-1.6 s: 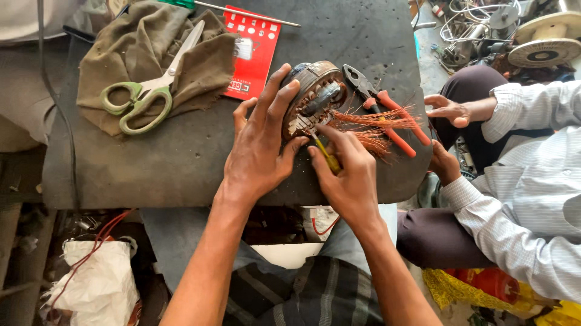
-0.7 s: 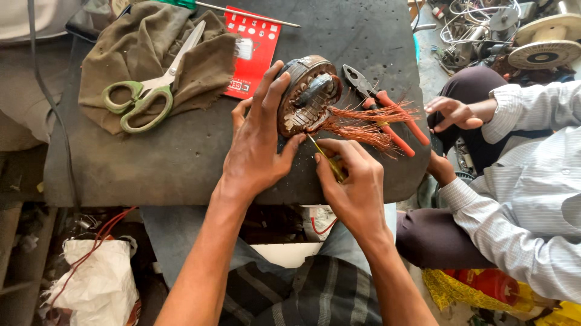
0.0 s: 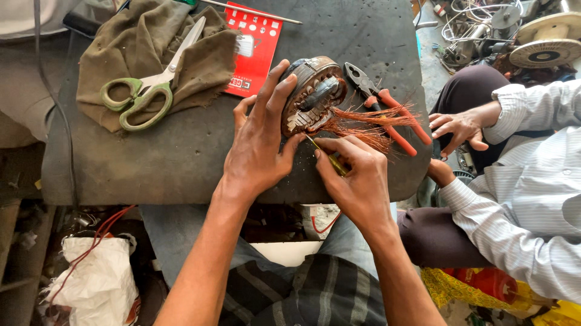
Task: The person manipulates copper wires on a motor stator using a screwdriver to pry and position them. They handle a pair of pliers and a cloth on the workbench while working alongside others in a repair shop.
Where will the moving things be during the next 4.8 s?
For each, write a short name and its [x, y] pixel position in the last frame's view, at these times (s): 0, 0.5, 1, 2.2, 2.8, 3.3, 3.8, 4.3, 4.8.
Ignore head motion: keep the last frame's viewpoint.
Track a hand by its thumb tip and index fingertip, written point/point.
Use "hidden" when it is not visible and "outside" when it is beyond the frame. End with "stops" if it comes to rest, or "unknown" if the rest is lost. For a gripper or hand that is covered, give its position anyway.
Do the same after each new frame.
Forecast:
small yellow screwdriver: [330, 158] [328, 160] [325, 160] [332, 151] [331, 139] [329, 141] [324, 130] [323, 129] [330, 128]
left hand: [300, 139]/[290, 76] [302, 137]/[293, 76] [304, 138]/[293, 75] [307, 137]/[292, 74] [306, 137]/[294, 77] [302, 138]/[294, 78] [299, 138]/[297, 80] [300, 138]/[302, 82] [303, 137]/[298, 80]
right hand: [319, 154]/[319, 139] [318, 150]/[319, 136] [319, 155]/[322, 141] [327, 147]/[335, 137] [316, 135]/[322, 122] [314, 137]/[316, 127] [311, 132]/[318, 127] stops

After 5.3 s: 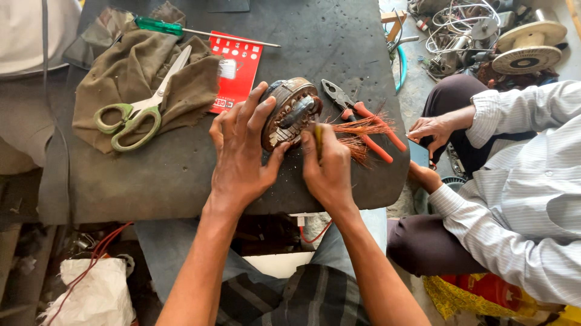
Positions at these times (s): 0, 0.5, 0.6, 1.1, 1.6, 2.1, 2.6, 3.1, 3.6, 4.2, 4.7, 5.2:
small yellow screwdriver: [318, 137] [357, 154] [383, 159] [314, 176] [309, 166] [319, 162] [326, 149] [360, 172] [312, 175] stops
left hand: [286, 148]/[270, 97] [290, 150]/[265, 94] [290, 152]/[268, 97] [291, 152]/[269, 98] [288, 151]/[267, 96] [288, 152]/[269, 98] [288, 155]/[271, 99] [290, 159]/[265, 99] [289, 157]/[265, 98] stops
right hand: [302, 134]/[305, 134] [344, 144]/[334, 143] [370, 143]/[359, 141] [305, 170]/[314, 156] [300, 158]/[304, 148] [312, 159]/[319, 142] [313, 143]/[319, 142] [341, 164]/[357, 144] [302, 171]/[306, 158] [302, 170]/[304, 155] stops

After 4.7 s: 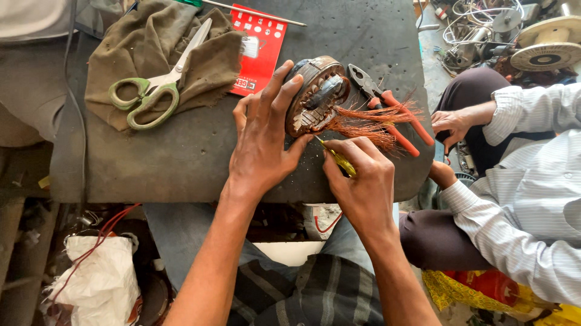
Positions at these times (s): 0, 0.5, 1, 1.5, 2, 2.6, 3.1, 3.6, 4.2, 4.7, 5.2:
small yellow screwdriver: [339, 158] [337, 158] [333, 158] [338, 154] [328, 150] [328, 149] [344, 152] [325, 128] [328, 122] [343, 123] [390, 143]
left hand: [310, 141]/[295, 77] [310, 140]/[295, 77] [312, 140]/[297, 75] [310, 140]/[302, 78] [310, 138]/[292, 71] [311, 137]/[297, 75] [309, 138]/[303, 83] [303, 137]/[308, 84] [305, 136]/[308, 84] [308, 139]/[305, 84] [309, 139]/[303, 81]
right hand: [327, 154]/[329, 141] [326, 153]/[328, 140] [324, 152]/[327, 141] [326, 152]/[330, 139] [321, 147]/[326, 133] [320, 142]/[326, 132] [333, 139]/[349, 133] [311, 119]/[317, 118] [310, 122]/[313, 118] [329, 123]/[325, 134] [376, 137]/[362, 147]

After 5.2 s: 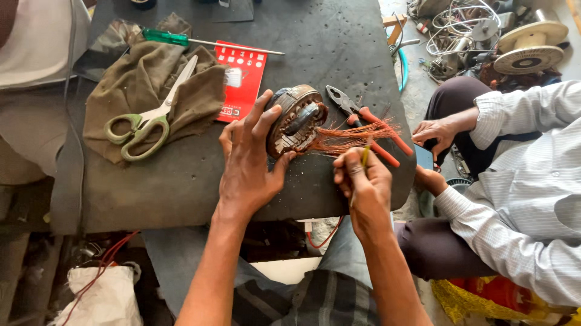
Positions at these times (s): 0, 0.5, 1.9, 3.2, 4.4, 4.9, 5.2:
small yellow screwdriver: [365, 158] [331, 180] [312, 171] [313, 175] [310, 149] [319, 166] [330, 162]
left hand: [290, 158]/[276, 107] [291, 157]/[277, 110] [291, 163]/[281, 118] [289, 158]/[264, 117] [287, 157]/[270, 114] [286, 155]/[271, 108] [288, 154]/[266, 104]
right hand: [351, 153]/[340, 162] [312, 169]/[320, 151] [305, 168]/[311, 153] [304, 167]/[307, 160] [308, 147]/[308, 143] [303, 155]/[309, 140] [311, 155]/[310, 155]

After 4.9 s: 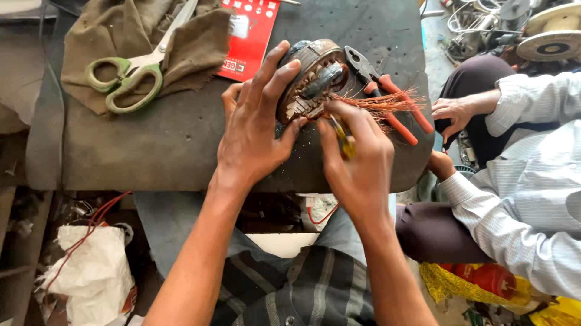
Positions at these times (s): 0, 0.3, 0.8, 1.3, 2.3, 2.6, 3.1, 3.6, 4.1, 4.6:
small yellow screwdriver: [341, 138] [349, 137] [382, 173] [332, 154] [328, 148] [329, 147] [319, 142] [339, 145] [327, 144] [322, 135]
left hand: [301, 125]/[292, 63] [304, 123]/[288, 57] [306, 127]/[294, 57] [304, 131]/[294, 63] [298, 127]/[296, 64] [299, 128]/[295, 63] [301, 122]/[273, 47] [304, 125]/[276, 50] [303, 122]/[272, 49] [303, 124]/[282, 55]
right hand: [324, 124]/[332, 106] [329, 127]/[327, 127] [415, 122]/[409, 119] [325, 152]/[329, 134] [317, 142]/[317, 127] [318, 141]/[318, 126] [313, 142]/[315, 123] [329, 139]/[344, 121] [317, 131]/[325, 123] [313, 121]/[319, 113]

